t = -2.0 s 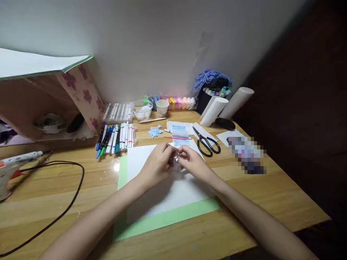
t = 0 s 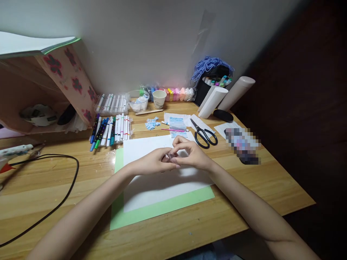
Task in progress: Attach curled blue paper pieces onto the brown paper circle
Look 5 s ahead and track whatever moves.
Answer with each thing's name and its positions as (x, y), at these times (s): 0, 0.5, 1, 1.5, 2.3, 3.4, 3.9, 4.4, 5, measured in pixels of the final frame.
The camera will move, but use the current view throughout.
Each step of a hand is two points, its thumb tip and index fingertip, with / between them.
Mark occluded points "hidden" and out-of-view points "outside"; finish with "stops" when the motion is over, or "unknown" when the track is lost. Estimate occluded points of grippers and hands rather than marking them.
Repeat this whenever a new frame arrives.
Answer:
small plastic bag of brown clay: (168, 157) (166, 159) (170, 157) (166, 162) (167, 158) (167, 165) (164, 142) (171, 122) (176, 108)
piece of brown clay: hidden hidden hidden hidden (180, 145) (177, 155) (204, 131) (205, 132) (182, 146)
left hand: (180, 167)/(176, 165) (180, 173)/(174, 170) (185, 169)/(179, 167) (179, 175)/(173, 173) (181, 166)/(175, 169) (184, 176)/(170, 179) (176, 143)/(177, 143) (182, 102)/(182, 102) (183, 135)/(183, 136)
right hand: (170, 160)/(170, 157) (167, 164)/(164, 160) (178, 158)/(178, 155) (173, 165)/(168, 159) (189, 141)/(189, 143) (172, 170)/(177, 157) (209, 131)/(206, 124) (201, 129)/(200, 131) (187, 143)/(177, 143)

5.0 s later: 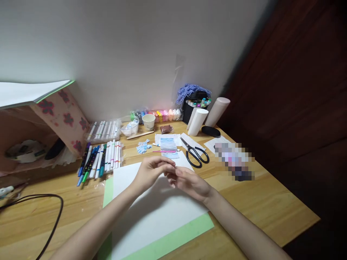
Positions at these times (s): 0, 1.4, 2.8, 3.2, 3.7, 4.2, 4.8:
piece of brown clay: (170, 173) hidden (162, 177) (163, 178) (147, 172) (151, 162) hidden
left hand: (170, 162)/(171, 161) (150, 153)/(165, 147) (164, 176)/(167, 178) (165, 178)/(166, 184) (153, 169)/(154, 173) (156, 152)/(157, 157) (174, 133)/(170, 127)
right hand: (174, 170)/(165, 170) (131, 163)/(124, 149) (163, 181)/(158, 172) (165, 180)/(161, 180) (184, 154)/(185, 153) (181, 139)/(182, 139) (177, 128)/(175, 128)

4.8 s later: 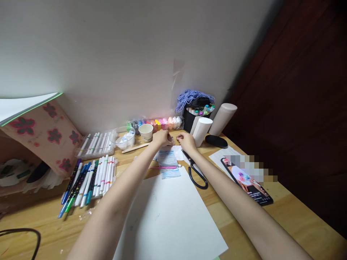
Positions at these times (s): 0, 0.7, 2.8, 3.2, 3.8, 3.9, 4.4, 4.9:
left hand: (175, 145)/(169, 138) (174, 141)/(169, 135) (132, 166)/(163, 157) (149, 177)/(166, 175) (151, 202)/(160, 191) (152, 200)/(159, 185) (105, 211)/(112, 200) (105, 215)/(101, 205)
right hand: (177, 139)/(175, 138) (172, 137)/(171, 138) (109, 235)/(97, 208) (128, 202)/(120, 180) (153, 204)/(146, 197) (154, 203)/(146, 196) (159, 203)/(156, 192) (156, 204)/(152, 194)

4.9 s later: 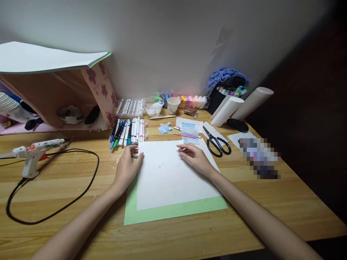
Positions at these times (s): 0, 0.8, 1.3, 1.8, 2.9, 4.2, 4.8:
piece of brown clay: (135, 152) (137, 156) (137, 156) (137, 156) (159, 158) hidden (161, 157)
left hand: (142, 153)/(138, 148) (142, 154)/(143, 153) (142, 154)/(143, 153) (142, 154)/(143, 153) (158, 171)/(162, 157) (167, 177)/(168, 160) (157, 173)/(163, 156)
right hand: (181, 154)/(177, 147) (164, 162)/(157, 157) (166, 162)/(158, 159) (165, 164)/(155, 157) (168, 166)/(158, 161) (179, 148)/(169, 148) (169, 164)/(159, 157)

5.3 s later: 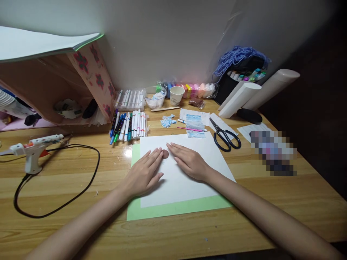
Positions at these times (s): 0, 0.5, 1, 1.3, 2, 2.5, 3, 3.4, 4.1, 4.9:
left hand: (163, 174)/(166, 154) (168, 183)/(170, 157) (189, 150)/(182, 130) (186, 148)/(182, 130) (183, 133)/(176, 123) (158, 172)/(166, 157) (157, 170)/(164, 153) (165, 182)/(168, 157) (167, 189)/(173, 161) (170, 175)/(173, 155)
right hand: (175, 160)/(166, 146) (176, 158)/(166, 146) (189, 146)/(187, 128) (188, 145)/(189, 126) (189, 143)/(188, 127) (172, 163)/(162, 153) (173, 167)/(161, 159) (175, 164)/(166, 149) (181, 161)/(172, 153) (203, 156)/(196, 145)

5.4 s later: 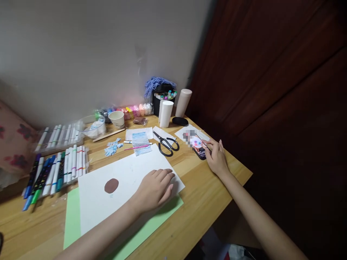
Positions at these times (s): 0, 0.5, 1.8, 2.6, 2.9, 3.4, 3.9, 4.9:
left hand: (171, 186)/(175, 179) (170, 183)/(173, 183) (170, 182)/(170, 185) (123, 215)/(132, 198) (107, 220)/(116, 196) (104, 221)/(112, 195) (108, 221)/(112, 190) (105, 155)/(103, 152)
right hand: (206, 149)/(205, 143) (216, 155)/(211, 154) (213, 154)/(209, 151) (198, 156)/(194, 146) (125, 194)/(109, 191) (120, 187)/(106, 184) (123, 183)/(110, 181) (139, 144)/(138, 145)

